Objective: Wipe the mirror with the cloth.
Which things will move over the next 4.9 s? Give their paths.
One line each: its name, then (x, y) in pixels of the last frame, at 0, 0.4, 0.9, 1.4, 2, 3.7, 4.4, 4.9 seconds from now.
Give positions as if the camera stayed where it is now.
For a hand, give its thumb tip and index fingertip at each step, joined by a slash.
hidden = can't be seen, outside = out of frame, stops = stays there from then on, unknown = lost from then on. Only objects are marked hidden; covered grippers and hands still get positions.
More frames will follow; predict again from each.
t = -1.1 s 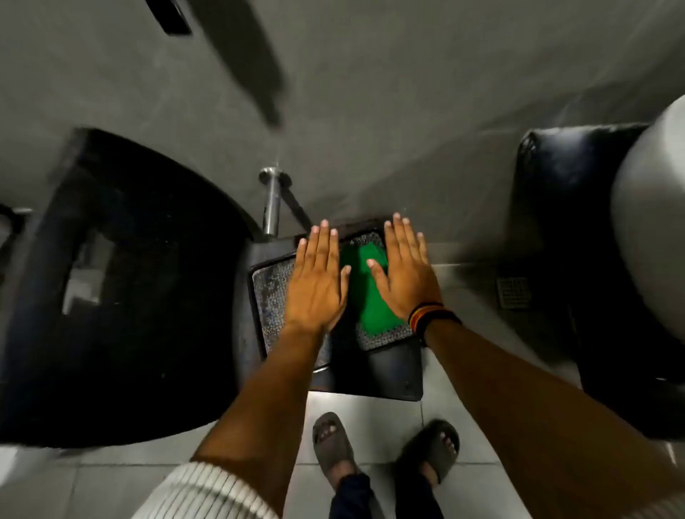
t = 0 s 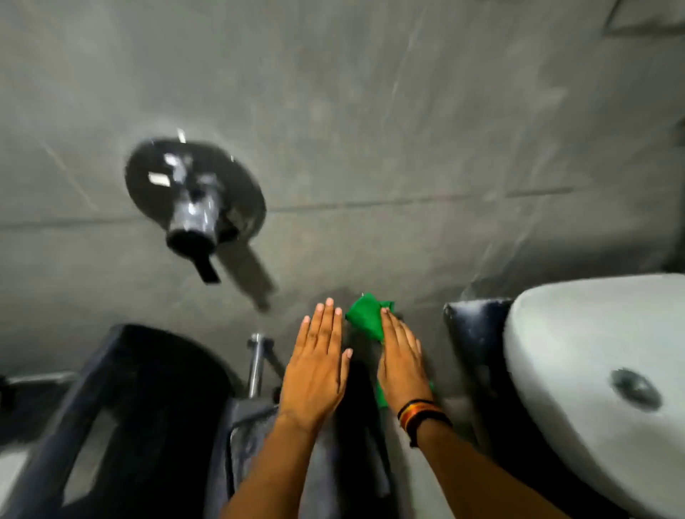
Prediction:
green cloth: (375, 324) hidden hidden hidden outside hidden outside outside
left hand: (345, 348)/(334, 310) outside unknown
right hand: (391, 352)/(385, 312) outside unknown

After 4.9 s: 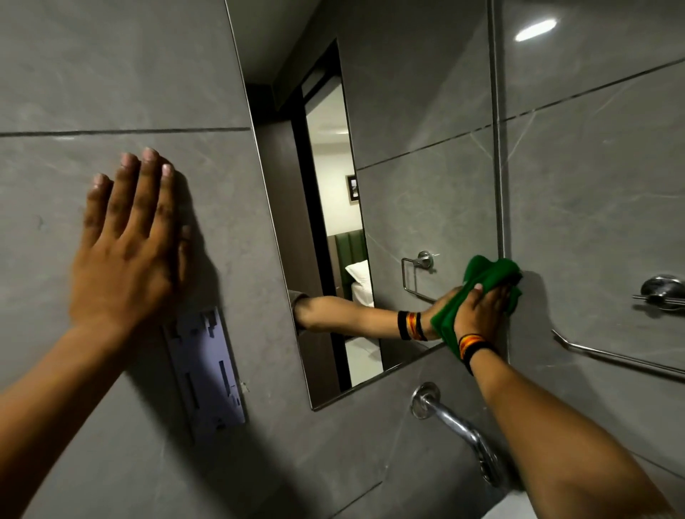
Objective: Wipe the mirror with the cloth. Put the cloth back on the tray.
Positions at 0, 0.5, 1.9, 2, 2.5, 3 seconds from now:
green cloth: (479, 294) (381, 300) outside outside (125, 496) outside
left hand: (182, 235)/(163, 170) (182, 226)/(158, 165) outside outside outside outside
right hand: (481, 287)/(503, 287) (371, 314)/(387, 284) (2, 120)/outside (6, 138)/outside outside/(123, 452) outside

